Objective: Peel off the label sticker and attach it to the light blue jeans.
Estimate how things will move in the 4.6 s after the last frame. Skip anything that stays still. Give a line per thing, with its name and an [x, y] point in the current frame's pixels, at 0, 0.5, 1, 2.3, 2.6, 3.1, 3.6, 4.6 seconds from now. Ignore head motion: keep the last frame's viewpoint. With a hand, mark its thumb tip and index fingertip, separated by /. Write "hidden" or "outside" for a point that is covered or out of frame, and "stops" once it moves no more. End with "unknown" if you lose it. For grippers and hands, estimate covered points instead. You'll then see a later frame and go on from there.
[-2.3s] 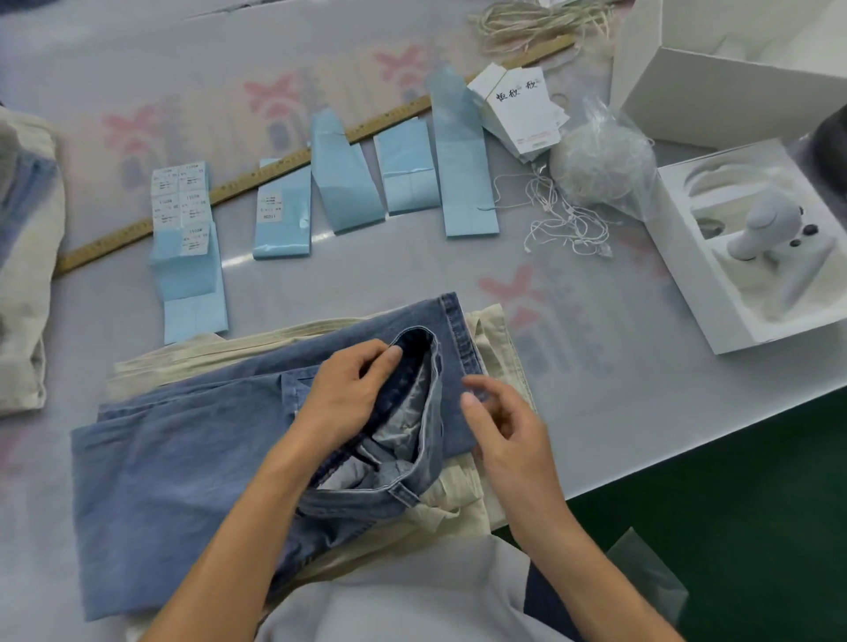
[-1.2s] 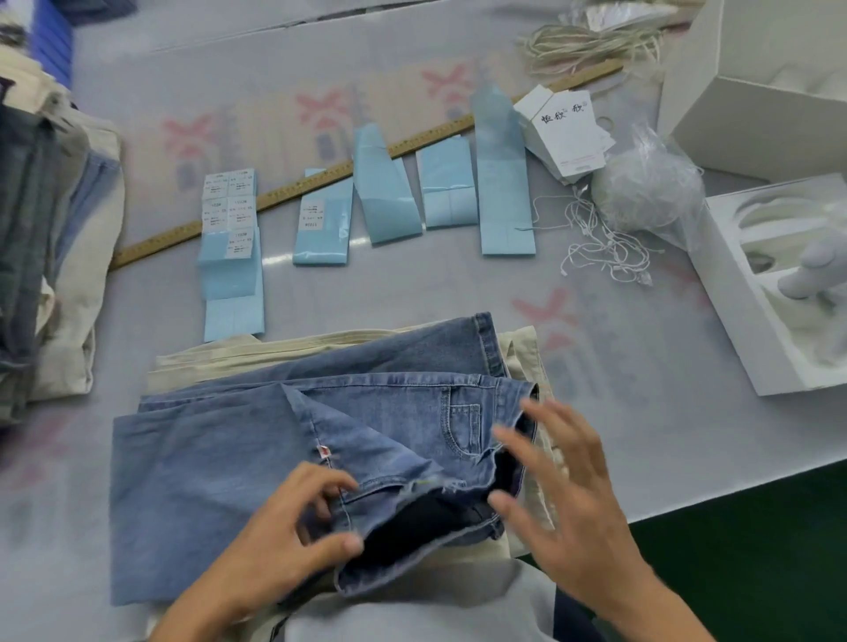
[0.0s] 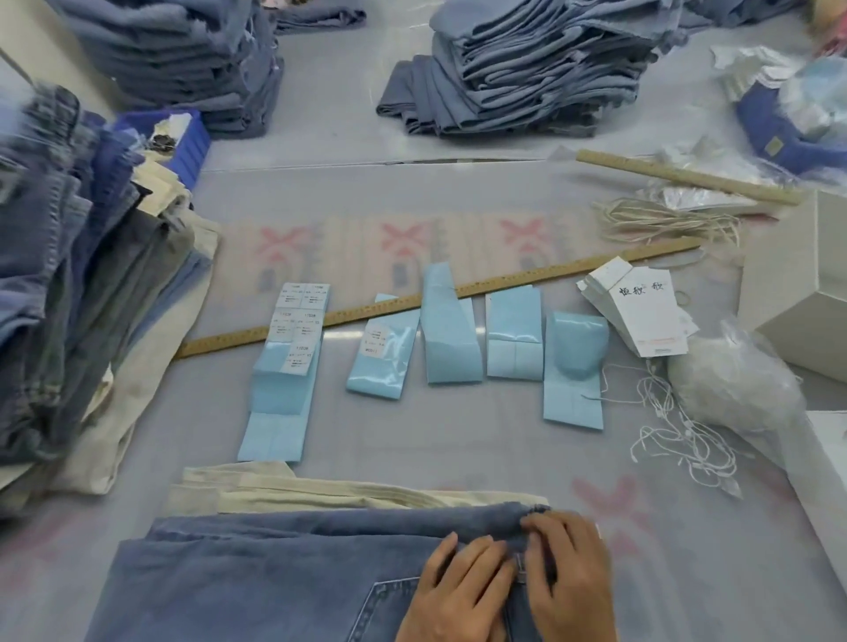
light blue jeans: [337, 589] [478, 519] stops
white label sticker: [376, 342] [376, 342] [376, 342] [370, 346] [360, 327] [361, 332] [362, 331] [375, 324]
right hand: [539, 522]/[526, 525] [393, 408]/[389, 379] [384, 395]/[385, 387] [368, 357]/[364, 335] [360, 346]/[362, 332] [365, 345]/[366, 344] [369, 348]/[367, 342] [383, 336]/[379, 340]

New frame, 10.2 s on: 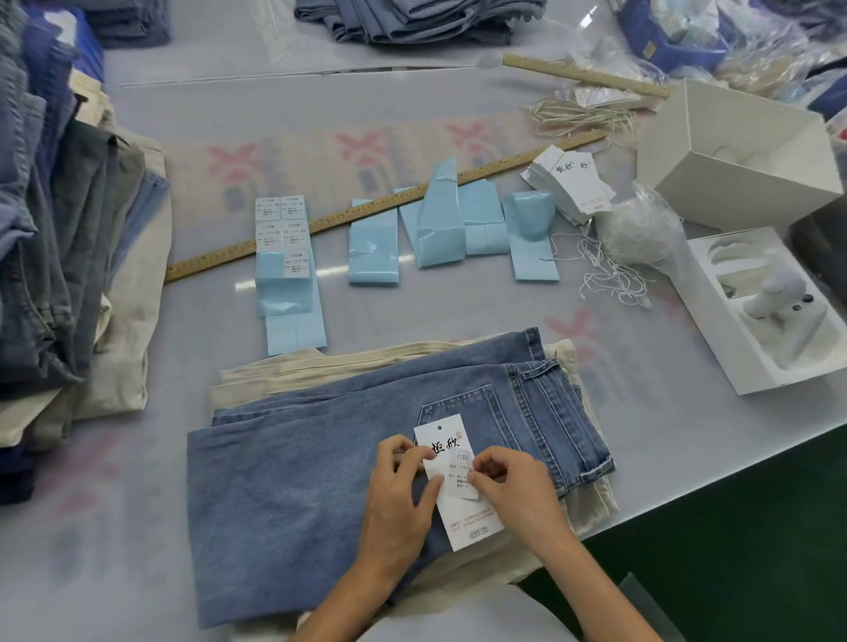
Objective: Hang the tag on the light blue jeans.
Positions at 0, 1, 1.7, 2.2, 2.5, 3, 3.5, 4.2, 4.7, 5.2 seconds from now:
white hang tag: [458, 482] [451, 477] [451, 473] [448, 475] stops
left hand: [437, 479]/[432, 458] [432, 470]/[433, 434] [446, 452]/[450, 417] [441, 458]/[449, 413] [437, 460]/[451, 414] [431, 459]/[452, 414] [429, 458]/[452, 416] [434, 463]/[453, 418] stops
right hand: [467, 472]/[471, 475] [467, 458]/[471, 457] [466, 454]/[469, 454] [470, 468]/[475, 464] [464, 470]/[471, 467] [466, 465]/[478, 454] [464, 461]/[466, 457] [457, 466]/[465, 466] [456, 469]/[461, 462] [456, 475]/[460, 465]

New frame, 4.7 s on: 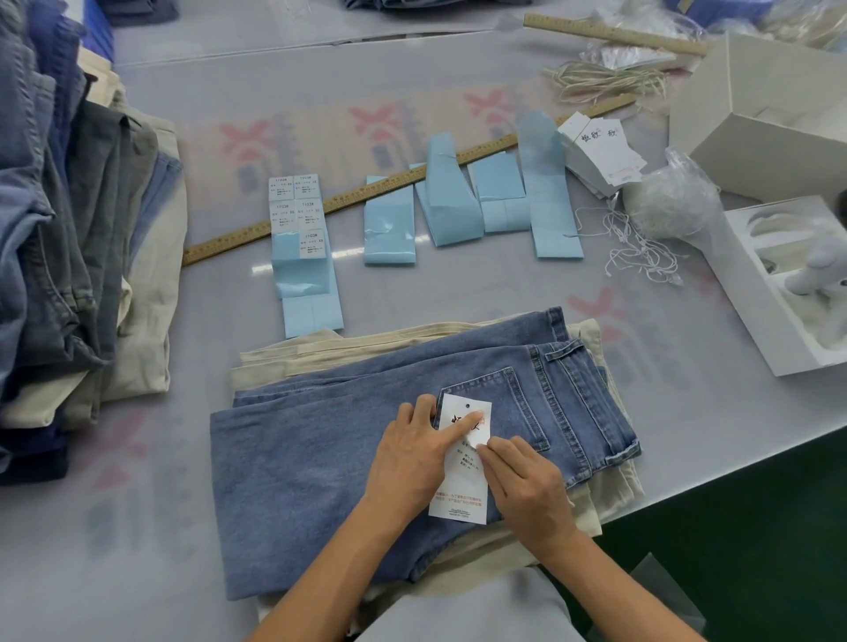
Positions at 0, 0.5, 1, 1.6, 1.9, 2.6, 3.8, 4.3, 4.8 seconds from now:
white label sticker: [470, 451] [471, 451] [470, 450] [468, 456] [467, 460] [465, 469] [464, 482] [464, 486] [463, 489]
right hand: [477, 451]/[482, 444] [477, 457]/[481, 447] [480, 459]/[481, 452] [476, 468]/[478, 464] [476, 474]/[477, 471] [475, 483]/[476, 485] [473, 502]/[471, 495] [473, 508]/[470, 499] [475, 512]/[472, 504]

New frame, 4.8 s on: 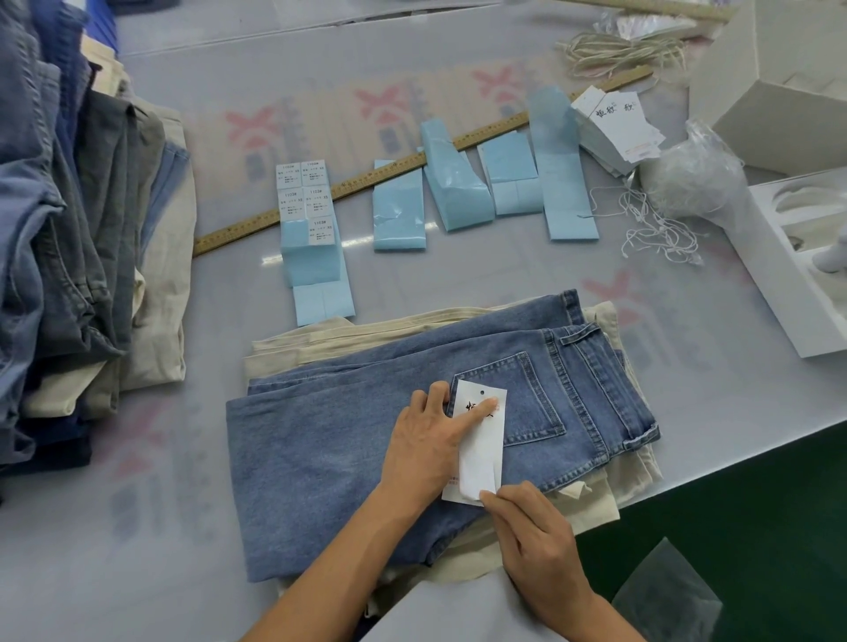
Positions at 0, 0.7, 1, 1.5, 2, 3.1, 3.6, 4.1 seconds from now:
white label sticker: [478, 474] [483, 453] [478, 436] [469, 431] [466, 443] [470, 446] stops
left hand: [457, 432]/[488, 392] [460, 417]/[461, 406] [455, 426]/[458, 410] [447, 437]/[453, 412] [448, 445]/[455, 428] [442, 460]/[452, 425] stops
right hand: [491, 497]/[487, 489] [498, 449]/[499, 449] [489, 429]/[490, 431] [478, 424]/[482, 432] [475, 434]/[484, 441] [472, 469]/[466, 440] [492, 498]/[483, 464] [458, 550]/[461, 490]

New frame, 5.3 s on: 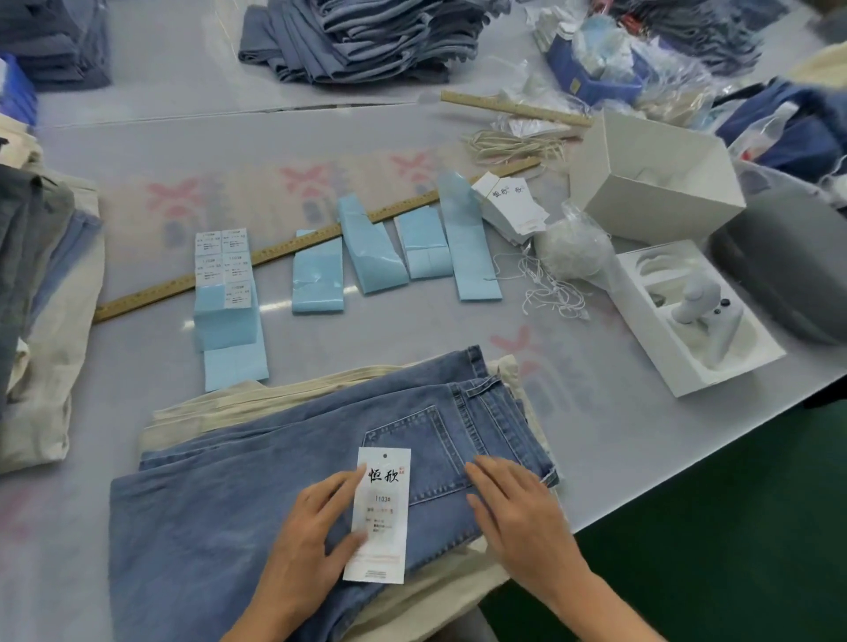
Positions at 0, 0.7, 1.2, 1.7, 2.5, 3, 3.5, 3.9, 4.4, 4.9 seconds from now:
white label sticker: [381, 514] [386, 440] [408, 408] [431, 423] [438, 440] [436, 446] [431, 481] [442, 489] [452, 486] hidden
white hang tag: [380, 515] [382, 440] [409, 413] [428, 419] [437, 436] [435, 441] [431, 487] [444, 490] [451, 492] [520, 461]
white tag string: hidden [509, 261] [508, 265] [446, 395] [451, 408] [454, 411] [448, 443] [454, 456] [462, 431] [512, 395]
left hand: [361, 535]/[361, 470] [372, 408]/[369, 398] [381, 383]/[393, 378] [408, 383]/[406, 365] [422, 406]/[424, 382] [424, 412]/[428, 380] [424, 425]/[431, 429] [431, 449]/[439, 447] [460, 427]/[459, 427] [483, 380]/[481, 378]
right hand: [472, 500]/[470, 467] [505, 277]/[497, 275] [495, 258]/[495, 259] [421, 381]/[423, 384] [433, 394]/[435, 399] [430, 395]/[434, 371] [427, 434]/[427, 421] [432, 453]/[431, 426] [459, 434]/[453, 432] [501, 396]/[501, 405]

